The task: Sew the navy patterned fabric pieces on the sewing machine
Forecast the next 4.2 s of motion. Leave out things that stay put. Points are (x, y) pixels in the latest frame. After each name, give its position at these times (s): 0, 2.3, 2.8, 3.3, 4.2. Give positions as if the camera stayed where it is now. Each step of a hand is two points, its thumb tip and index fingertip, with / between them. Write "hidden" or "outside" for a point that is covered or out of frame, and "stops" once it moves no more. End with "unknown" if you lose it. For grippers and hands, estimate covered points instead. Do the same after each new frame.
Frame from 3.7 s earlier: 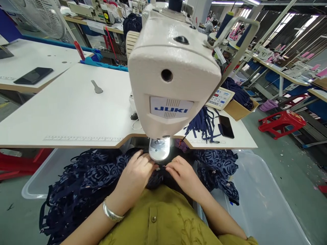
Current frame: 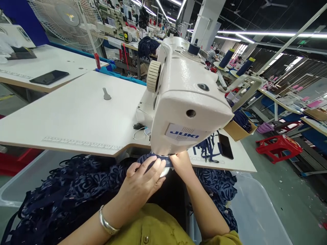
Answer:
navy patterned bra piece with strap: (143, 165) (169, 200) (117, 179) (114, 180) (64, 182)
left hand: (163, 176)/(168, 164) (152, 179)/(151, 170) (97, 188)/(93, 181) (103, 193)/(103, 184) (76, 205)/(73, 199)

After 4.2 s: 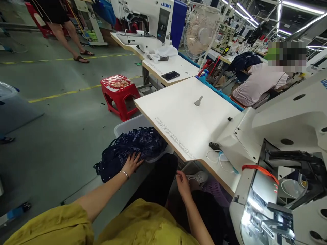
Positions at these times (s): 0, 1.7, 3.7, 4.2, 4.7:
navy patterned bra piece: hidden outside outside (224, 231) outside
left hand: (141, 165)/(141, 159) (192, 195)/(193, 190) unknown
right hand: (178, 175)/(177, 172) outside outside outside outside

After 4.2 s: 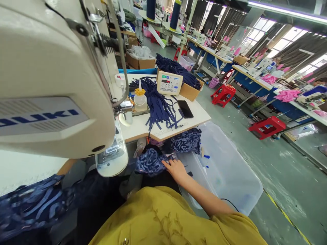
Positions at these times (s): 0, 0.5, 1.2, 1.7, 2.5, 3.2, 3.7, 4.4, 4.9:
navy patterned bra piece: (149, 163) (149, 173) (129, 185) (125, 182) (130, 180) (128, 180) (133, 178) (110, 182) (126, 181)
right hand: (169, 170)/(165, 161) (117, 212)/(114, 198) (124, 160)/(132, 163) (125, 153)/(118, 148) (120, 148)/(119, 157) (118, 149)/(117, 156) (128, 152)/(126, 152) (116, 159)/(123, 164) (123, 147)/(124, 147)

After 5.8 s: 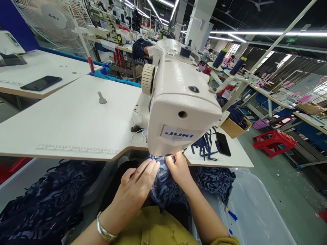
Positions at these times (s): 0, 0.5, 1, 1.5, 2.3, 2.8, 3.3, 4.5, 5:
navy patterned bra piece: (166, 186) (172, 183) (170, 182) (173, 183) (169, 184) (169, 183) (169, 184) (171, 185) (172, 186)
navy strap: hidden hidden (203, 144) (184, 151) (183, 155) (179, 154) (175, 156) hidden hidden
left hand: (149, 179)/(161, 165) (150, 181)/(164, 167) (146, 181)/(159, 169) (163, 187)/(165, 170) (150, 183)/(163, 175) (152, 187)/(165, 178) (153, 184)/(167, 176) (166, 175)/(168, 165) (166, 175)/(168, 162)
right hand: (168, 155)/(167, 155) (188, 144)/(187, 146) (202, 136)/(204, 139) (174, 155)/(173, 157) (172, 161)/(172, 161) (168, 160)/(169, 160) (166, 160)/(167, 161) unknown

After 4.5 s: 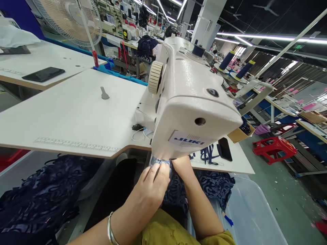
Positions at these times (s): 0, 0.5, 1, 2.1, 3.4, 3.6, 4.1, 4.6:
navy patterned bra piece: (173, 189) (174, 190) (172, 191) (174, 192) (158, 185) (147, 184) (145, 197) (160, 204)
navy strap: hidden hidden hidden hidden hidden hidden (206, 171) (166, 184)
left hand: (167, 178)/(170, 167) (167, 177)/(170, 165) (168, 179)/(166, 165) (168, 179)/(170, 166) (125, 193)/(112, 206) (97, 178)/(98, 180) (78, 168)/(85, 161) (160, 188)/(159, 186)

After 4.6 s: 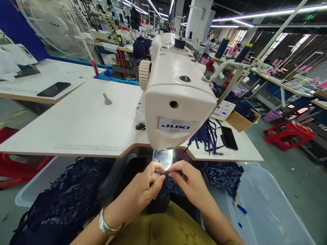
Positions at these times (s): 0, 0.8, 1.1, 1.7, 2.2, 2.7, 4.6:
navy patterned bra piece: (165, 191) (164, 190) (164, 193) (166, 193) (167, 186) (165, 189) (173, 174)
navy strap: (169, 174) (169, 172) (167, 179) (178, 170) (178, 171) (190, 189) hidden
left hand: (163, 177)/(163, 176) (160, 181)/(162, 184) (160, 184)/(166, 187) (163, 185)/(161, 187) (163, 179)/(159, 183) (162, 182)/(163, 183) (163, 168)/(169, 158)
right hand: (171, 174)/(168, 172) (170, 177)/(164, 172) (170, 180)/(165, 185) (171, 172)/(171, 162) (166, 182)/(168, 174) (168, 181)/(167, 183) unknown

